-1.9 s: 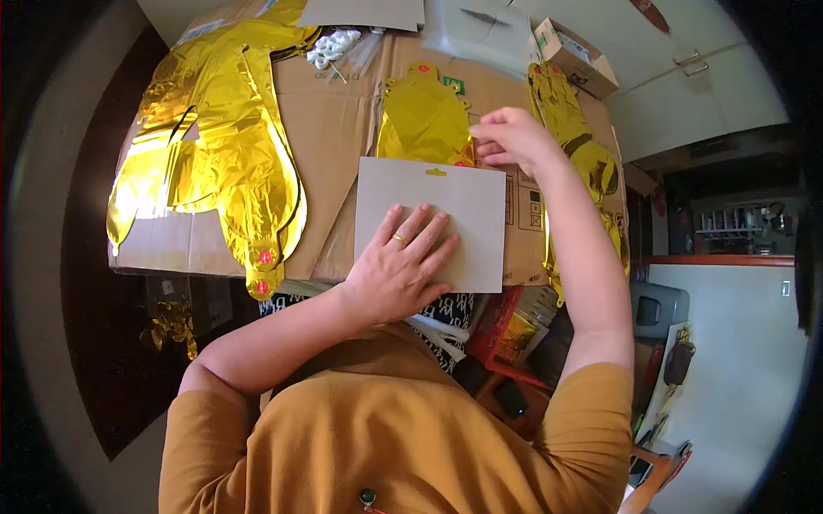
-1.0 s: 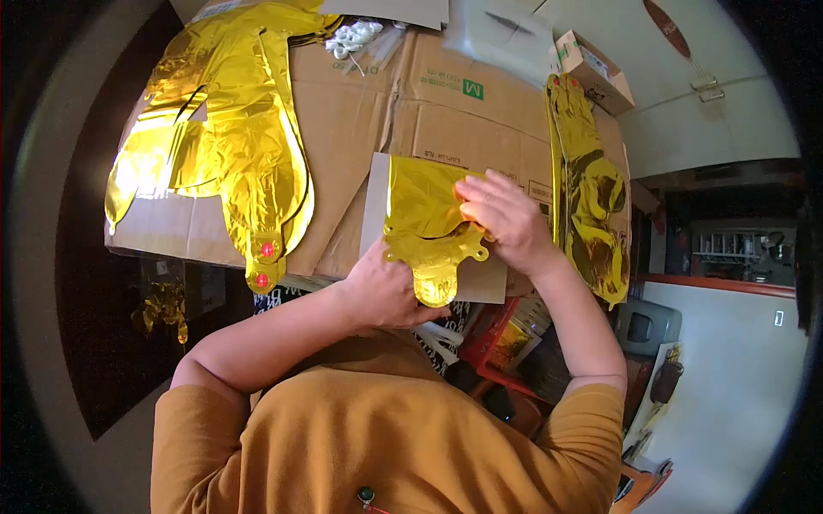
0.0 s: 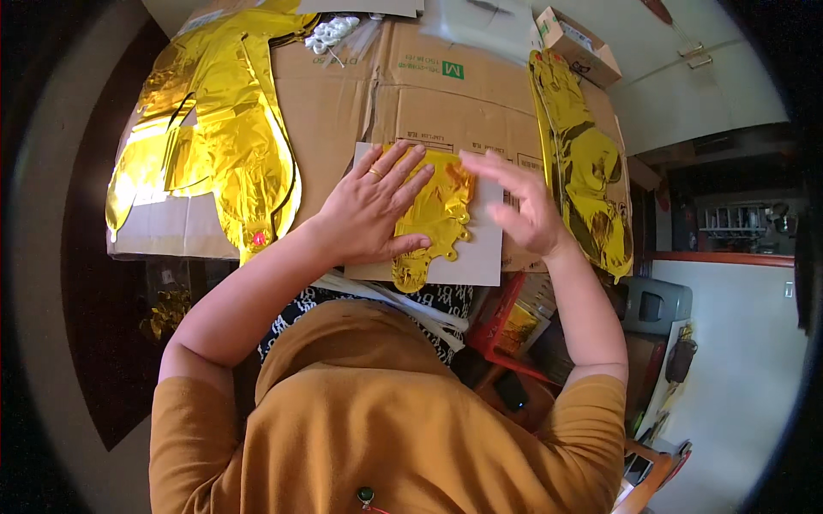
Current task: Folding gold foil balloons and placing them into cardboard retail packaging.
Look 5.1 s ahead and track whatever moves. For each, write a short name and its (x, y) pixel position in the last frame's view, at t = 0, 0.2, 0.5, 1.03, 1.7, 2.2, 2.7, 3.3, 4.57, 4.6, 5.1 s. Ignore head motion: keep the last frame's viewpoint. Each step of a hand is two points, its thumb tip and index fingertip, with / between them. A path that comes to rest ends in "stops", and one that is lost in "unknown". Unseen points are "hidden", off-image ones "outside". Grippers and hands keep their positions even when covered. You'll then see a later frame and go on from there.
gold foil balloon: (435, 212) (421, 227) (411, 213) (419, 216) (405, 254) (440, 213) (440, 186) (449, 199) (420, 195) (420, 195) (425, 238)
cardboard backing card with hang slot: (431, 216) (428, 216) (423, 220) (422, 228) (410, 271) (456, 196) (451, 180) (450, 184) (489, 117) stops
left hand: (428, 240)/(426, 165) (428, 242)/(427, 165) (398, 259)/(398, 170) (373, 278)/(385, 179) (330, 320)/(379, 227) (353, 245)/(370, 218) (411, 219)/(411, 155) (436, 236)/(435, 167) (419, 119)/(430, 99) (419, 119)/(430, 99) (402, 125)/(414, 105)
right hand: (489, 208)/(467, 158) (425, 185)/(449, 137) (412, 221)/(440, 156) (466, 310)/(469, 227) (457, 273)/(446, 259) (494, 241)/(496, 202) (484, 195)/(471, 176) (514, 153)/(514, 156) (447, 256)/(463, 193) (427, 263)/(449, 196) (459, 280)/(456, 253)

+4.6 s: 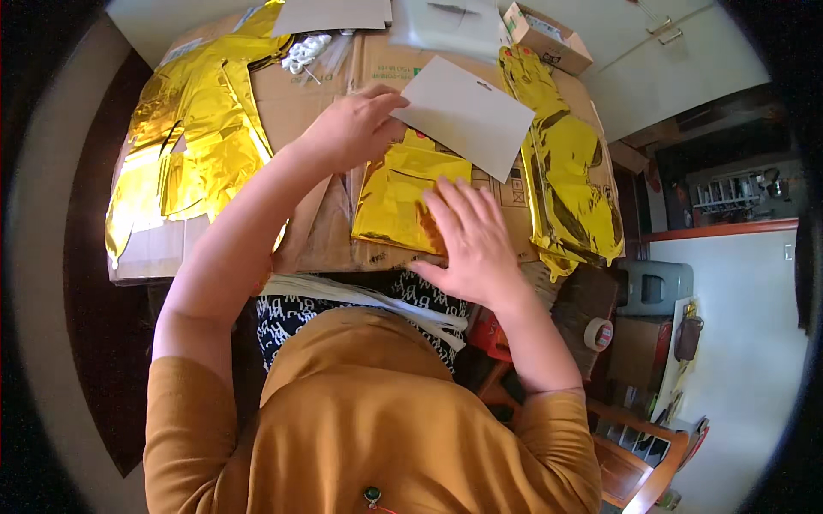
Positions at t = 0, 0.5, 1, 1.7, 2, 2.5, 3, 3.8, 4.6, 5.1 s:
gold foil balloon: (404, 198) (412, 238) (491, 195) (435, 152) (435, 172) (453, 185) (469, 202) (437, 186) stops
cardboard backing card with hang slot: (463, 116) (463, 117) (457, 112) (456, 210) (461, 218) (442, 194) (429, 176) (439, 186) stops
left hand: (396, 125)/(405, 106) (380, 133)/(390, 112) (387, 136)/(394, 121) (407, 278)/(404, 231) (410, 273)/(415, 218) (399, 275)/(404, 221) (413, 243)/(414, 192) (409, 191)/(408, 129) (422, 192)/(428, 135) (417, 194)/(427, 145)
right hand: (417, 263)/(431, 195) (449, 275)/(442, 249) (551, 227)/(567, 248) (421, 215)/(438, 203) (430, 139)/(395, 117) (416, 131)/(413, 127) (473, 145)/(467, 133) (464, 176)/(475, 147) (471, 210)/(476, 177) (469, 235)/(470, 231)

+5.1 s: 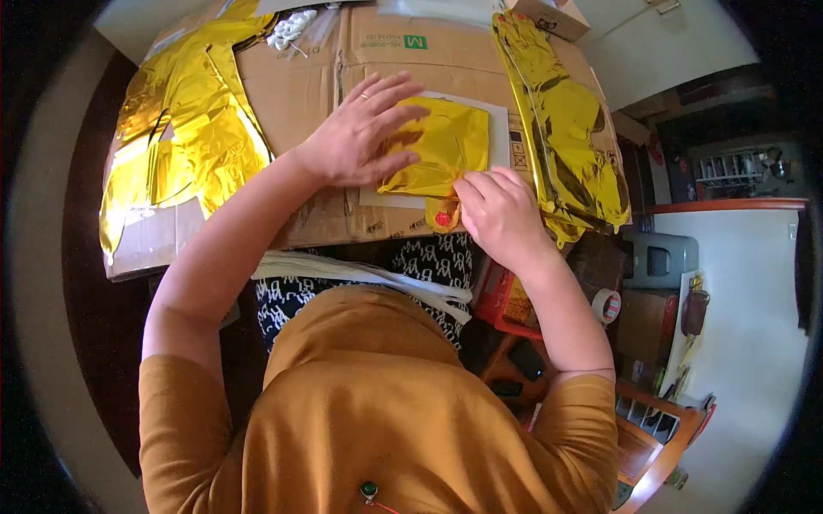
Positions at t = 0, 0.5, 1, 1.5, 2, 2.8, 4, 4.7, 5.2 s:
gold foil balloon: (438, 149) (440, 144) (446, 145) (447, 144) (450, 132) (455, 121) stops
left hand: (411, 160)/(420, 109) (390, 183)/(417, 148) (401, 150)/(413, 134) (411, 132)/(414, 118) (410, 128)/(408, 117) (417, 123)/(415, 111) (418, 137)/(420, 121) (418, 138)/(423, 124) (421, 127)/(419, 116)
right hand: (469, 201)/(470, 197) (478, 179)/(476, 172) (464, 227)/(470, 189) (455, 224)/(452, 202) (465, 172)/(472, 169) (440, 162)/(448, 144) (446, 169)/(448, 148) (458, 187)/(463, 167) (451, 170)/(457, 151)

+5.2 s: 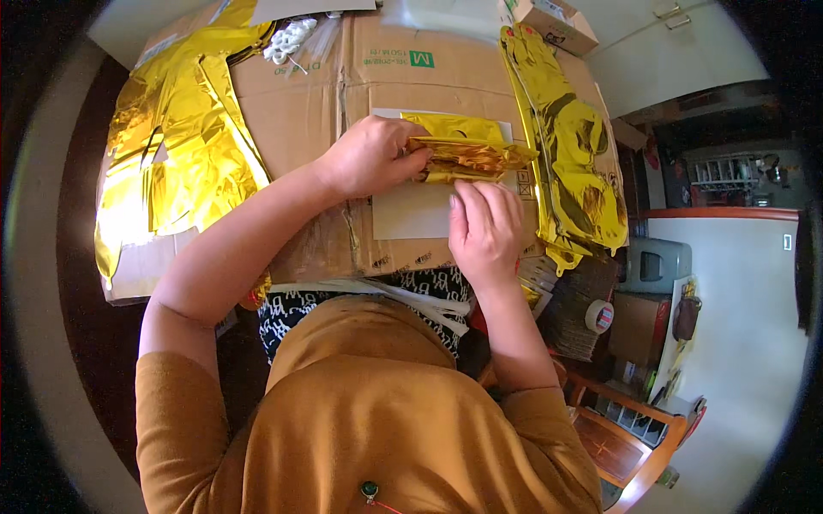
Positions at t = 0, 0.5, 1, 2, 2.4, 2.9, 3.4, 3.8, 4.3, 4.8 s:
small white ribbon bundle: hidden hidden hidden (271, 56) (490, 171) (480, 181) (472, 190) (465, 197) stops
left hand: (425, 156)/(423, 142) (425, 152)/(425, 139) (425, 167)/(432, 149) (432, 178)/(437, 167) (429, 157)/(422, 148) (425, 156)/(427, 140) (419, 172)/(426, 156) (420, 141)/(416, 127) (427, 118)/(416, 121) (436, 109)/(434, 107)
right hand: (454, 200)/(462, 183) (451, 195)/(455, 173) (462, 213)/(467, 194) (270, 58)/(279, 53) (498, 183)/(496, 172) (476, 188)/(474, 173) (514, 209)/(521, 204) (485, 198)/(504, 182) (487, 194)/(493, 181) (487, 167)/(489, 160)

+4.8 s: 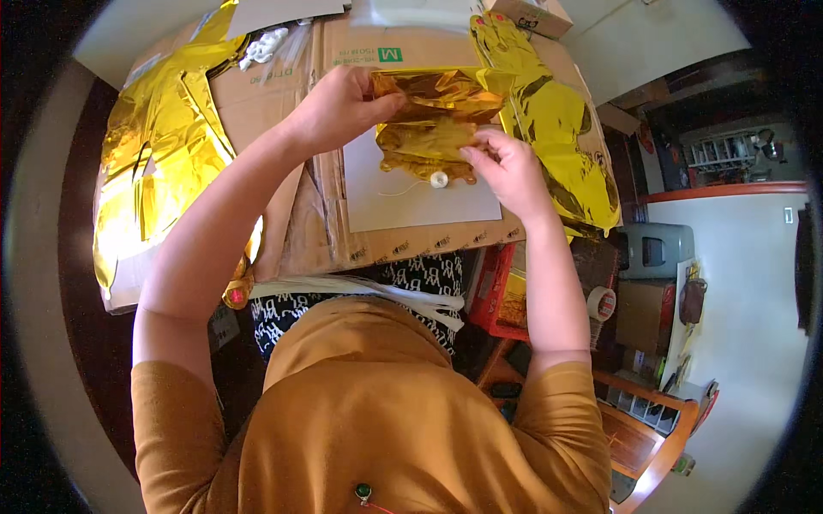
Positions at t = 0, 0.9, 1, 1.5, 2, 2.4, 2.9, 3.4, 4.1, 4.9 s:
gold foil balloon: (433, 125) (437, 113) (438, 111) (441, 111) (440, 124) (439, 119) (442, 138) (438, 147) (412, 170) (425, 161)
small white ribbon bundle: (438, 180) hidden hidden hidden (434, 184) (456, 136) hidden hidden hidden hidden
left hand: (404, 99)/(404, 98) (403, 95)/(391, 104) (403, 93)/(389, 100) (408, 96)/(399, 97) (410, 106)/(401, 103) (409, 104)/(394, 102) (408, 136)/(406, 123) (396, 180)/(413, 159) (407, 209)/(405, 122) (411, 127)/(408, 114)
right hand: (465, 155)/(468, 148) (421, 168)/(423, 150) (421, 165)/(424, 150) (427, 153)/(432, 144) (438, 189)/(445, 181) (461, 135)/(472, 137) (495, 196)/(493, 182) (482, 146)/(482, 121) (426, 156)/(450, 120) (407, 211)/(402, 189)

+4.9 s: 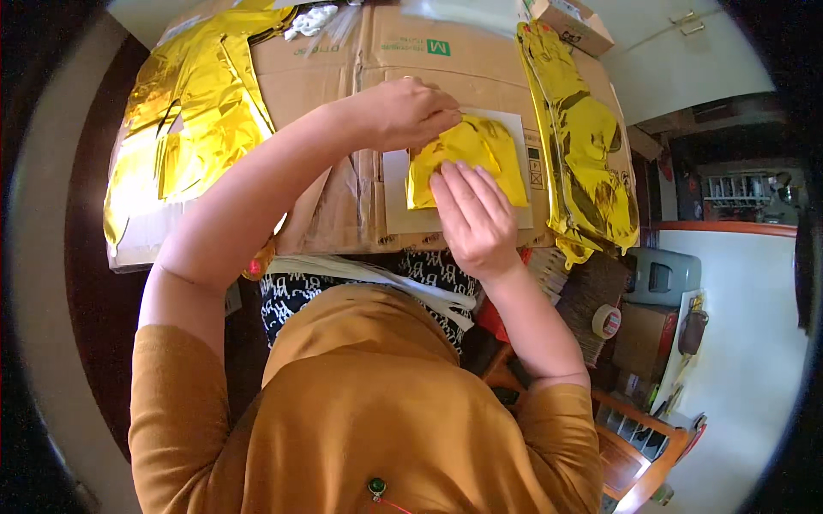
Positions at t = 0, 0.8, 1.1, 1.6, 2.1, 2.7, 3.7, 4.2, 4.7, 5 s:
gold foil balloon: (463, 157) (441, 170) (436, 168) (440, 172) (440, 173) (447, 162) (435, 161) (440, 167) (435, 172) (450, 171)
cardboard backing card with hang slot: (457, 171) (457, 171) (457, 171) (457, 171) (457, 171) (457, 171) (456, 166) (450, 170) (448, 168) (452, 148)
left hand: (454, 121)/(449, 108) (425, 137)/(443, 112) (392, 176)/(423, 123) (395, 194)/(427, 137) (386, 211)/(416, 193) (460, 206)/(452, 146) (450, 219)/(424, 129) (451, 228)/(421, 128) (436, 234)/(427, 132) (442, 237)/(425, 133)
right hand: (440, 203)/(438, 180) (444, 166)/(469, 118) (444, 169)/(472, 123) (444, 173)/(476, 124) (442, 172)/(468, 121) (440, 177)/(468, 121) (432, 163)/(461, 115) (437, 170)/(475, 121) (442, 180)/(481, 135) (485, 11)/(497, 16)

